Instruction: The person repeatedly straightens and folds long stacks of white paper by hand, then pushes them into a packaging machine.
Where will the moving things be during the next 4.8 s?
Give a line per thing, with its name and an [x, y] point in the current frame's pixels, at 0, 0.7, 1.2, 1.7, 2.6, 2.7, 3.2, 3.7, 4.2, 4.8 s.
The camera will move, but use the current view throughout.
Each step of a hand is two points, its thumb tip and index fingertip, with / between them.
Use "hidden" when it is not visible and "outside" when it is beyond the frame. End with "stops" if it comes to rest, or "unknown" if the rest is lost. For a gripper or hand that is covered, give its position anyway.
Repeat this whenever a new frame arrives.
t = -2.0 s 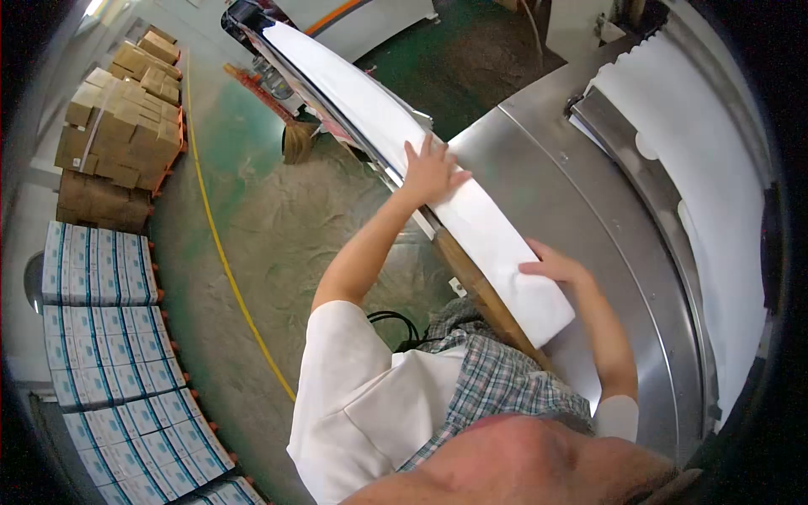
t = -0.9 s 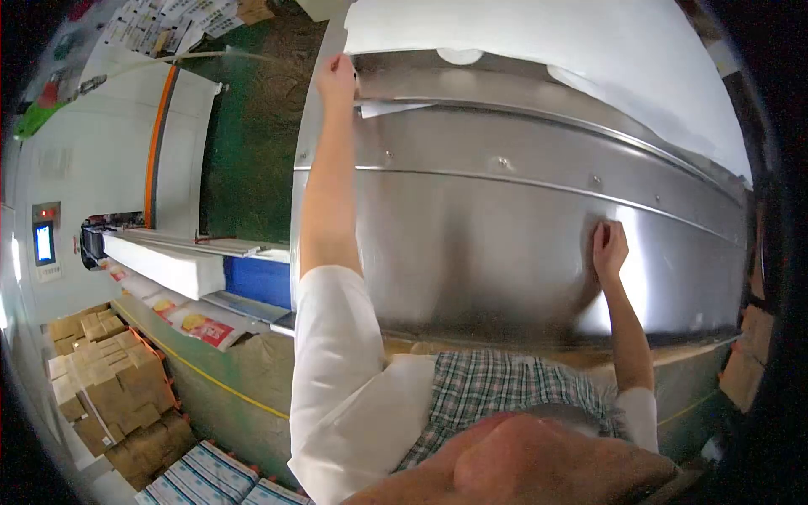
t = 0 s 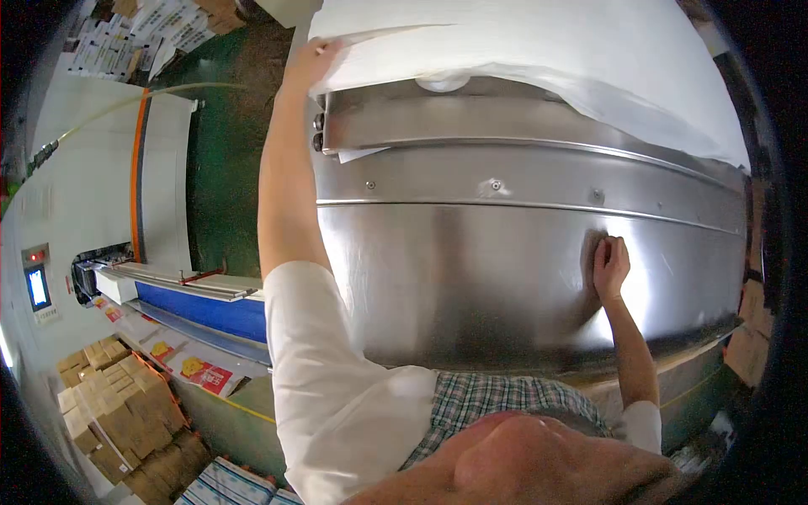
long white paper stack: [518, 61] [559, 71] [620, 94] [647, 101] [691, 129] [686, 157] [625, 325] [628, 310] [615, 276] [640, 289]
left hand: [343, 46]/[331, 44] [457, 93]/[450, 43] [456, 106]/[435, 50] [394, 102]/[393, 59] [361, 32]/outside [336, 73]/[324, 27] [358, 337]/[357, 311] [342, 354]/[339, 295] [447, 242]/[451, 220] [505, 339]/[501, 322]
right hand: [604, 243]/[607, 245] [569, 124]/[566, 108] [631, 81]/[632, 68] [718, 154]/[706, 124] unknown

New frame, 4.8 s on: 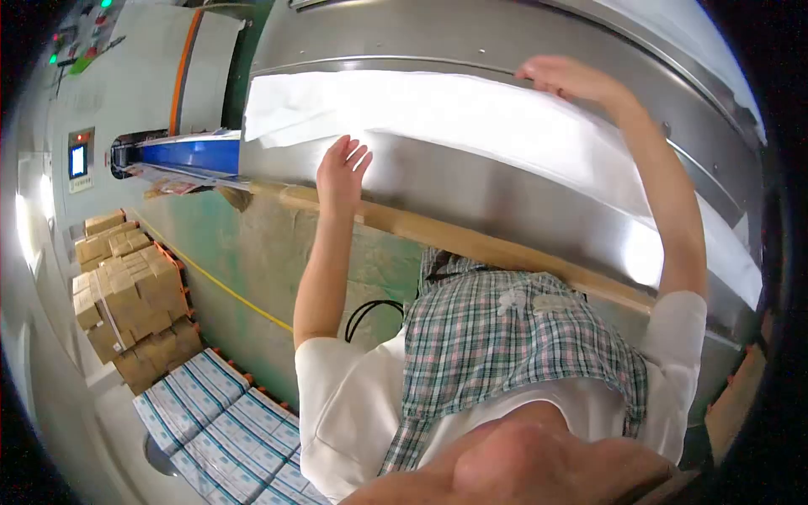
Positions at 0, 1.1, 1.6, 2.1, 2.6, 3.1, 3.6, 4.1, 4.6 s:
long white paper stack: [492, 121] [268, 108] [308, 99] [311, 102] [306, 103] [336, 100] [338, 102] [409, 122] [478, 154]
left hand: [335, 144]/[347, 139] [226, 113]/[234, 113] [245, 78]/[246, 74] [261, 74]/[264, 72] [237, 95]/[238, 95] [275, 127]/[278, 131] [252, 122]/[253, 122] [292, 87]/[292, 95] [236, 132]/[235, 133]
right hand: [530, 70]/[528, 80] [262, 81]/[262, 72] [281, 114]/[273, 114] [355, 112]/[339, 110] [272, 78]/[273, 68] [263, 105]/[285, 99] [265, 99]/[279, 77] [432, 158]/[420, 139] [639, 217]/[633, 194]

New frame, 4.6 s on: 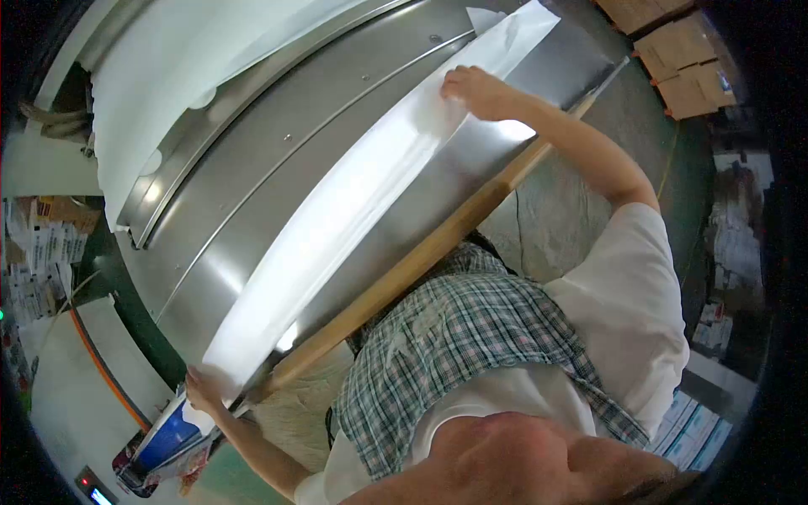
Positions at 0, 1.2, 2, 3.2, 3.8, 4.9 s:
long white paper stack: [347, 196] [443, 93] [434, 100] [430, 190] [400, 229] [417, 213]
left hand: [191, 370]/[191, 373] [273, 241]/[259, 257] [271, 243]/[261, 256] [492, 131]/[462, 125] [495, 133]/[461, 132] [497, 136]/[470, 123]
right hand: [466, 104]/[447, 99] [553, 22]/[550, 16] [554, 23]/[550, 17] [505, 96]/[489, 96] [515, 90]/[518, 98] [513, 78]/[508, 94]

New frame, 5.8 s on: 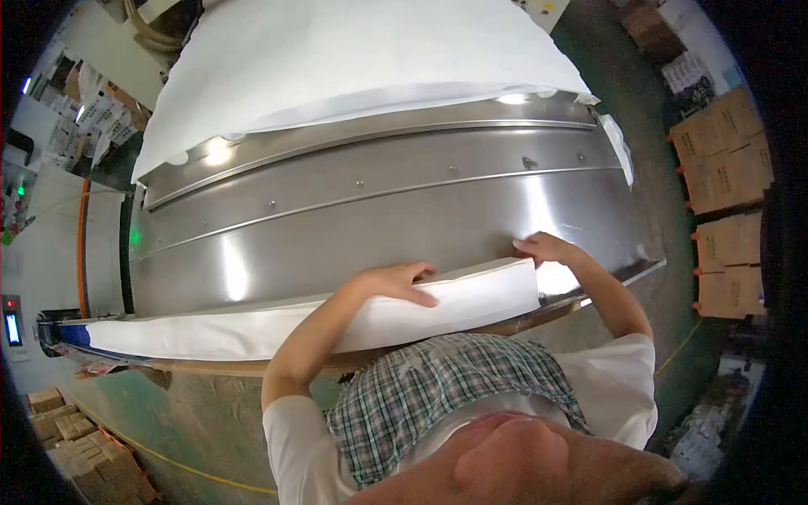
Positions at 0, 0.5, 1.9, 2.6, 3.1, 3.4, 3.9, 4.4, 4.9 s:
long white paper stack: [322, 324] [322, 324] [277, 306] [220, 329] [166, 349] [54, 310] stops
left hand: [431, 304]/[430, 273] [436, 308]/[445, 275] [301, 302]/[283, 298] [429, 350]/[384, 307] [361, 355]/[330, 318] [273, 224]/[257, 216] [241, 133]/[216, 140] [224, 111]/[210, 110] [224, 71]/[233, 69]
right hand: [513, 243]/[522, 258] [498, 267]/[505, 270] [461, 276]/[459, 256] [454, 317]/[457, 278] [421, 266]/[412, 245] [508, 190]/[505, 169] stops

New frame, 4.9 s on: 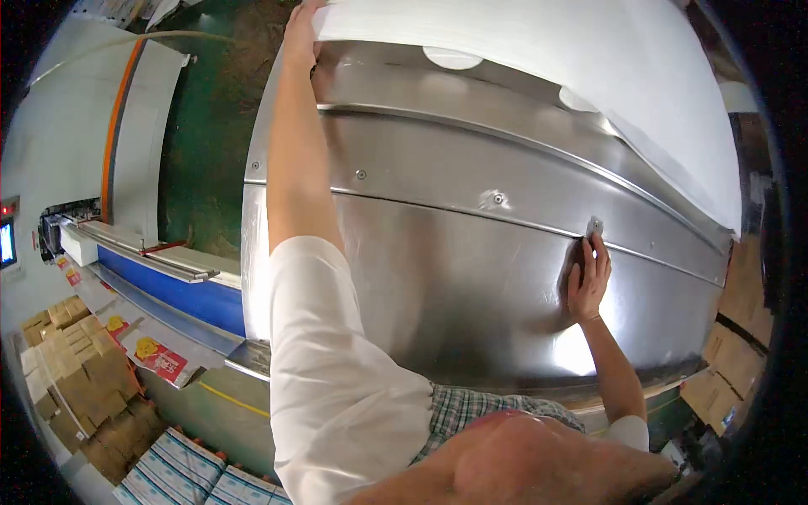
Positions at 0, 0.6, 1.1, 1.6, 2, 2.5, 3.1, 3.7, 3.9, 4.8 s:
long white paper stack: [543, 44] [560, 74] [582, 84] [580, 100] [638, 133] [657, 152] [657, 150] [603, 322] [581, 350] [581, 308]
left hand: [309, 6]/[320, 4] [344, 14]/[334, 14] [469, 96]/[476, 34] [466, 108]/[464, 46] [466, 114]/[460, 44] [396, 99]/[402, 59] [405, 42]/outside [368, 330]/[360, 304] [370, 371]/[367, 349] [406, 276]/[411, 260]
right hand: [581, 266]/[588, 240] [582, 265]/[590, 239] [585, 246]/[594, 222] [539, 68]/[546, 58] [686, 162]/[687, 144] [721, 224]/[720, 199] [742, 224]/[753, 211] [715, 335]/[722, 322] [696, 347]/[702, 336] [709, 323]/[702, 304]

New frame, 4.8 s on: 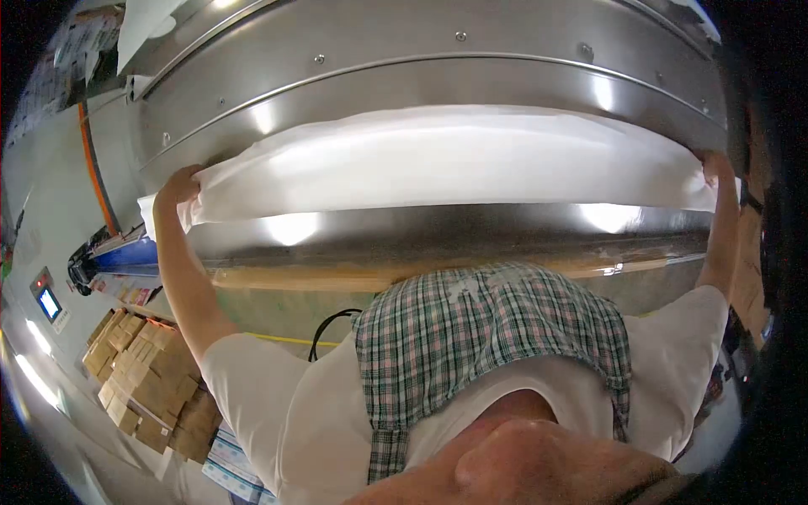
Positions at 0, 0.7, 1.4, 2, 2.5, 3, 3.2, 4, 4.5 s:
long white paper stack: [454, 158] [373, 188] [273, 198] [267, 190] [309, 184] [356, 186] [398, 175] [509, 164] [452, 130]
left hand: [194, 186]/[205, 173] [320, 231]/[309, 217] [195, 241]/[185, 232] [164, 220]/[155, 208] [176, 181]/[176, 184] [157, 241]/[157, 242] [170, 221]/[169, 216] [204, 200]/[198, 197] [223, 189]/[212, 182]
right hand: [713, 185]/[697, 155] [361, 149]/[356, 118] [187, 196]/[212, 175] [202, 232]/[196, 231] [207, 236]/[205, 232] [516, 172]/[517, 149] [625, 169]/[632, 155] [721, 167]/[724, 162] [721, 176]/[717, 177]

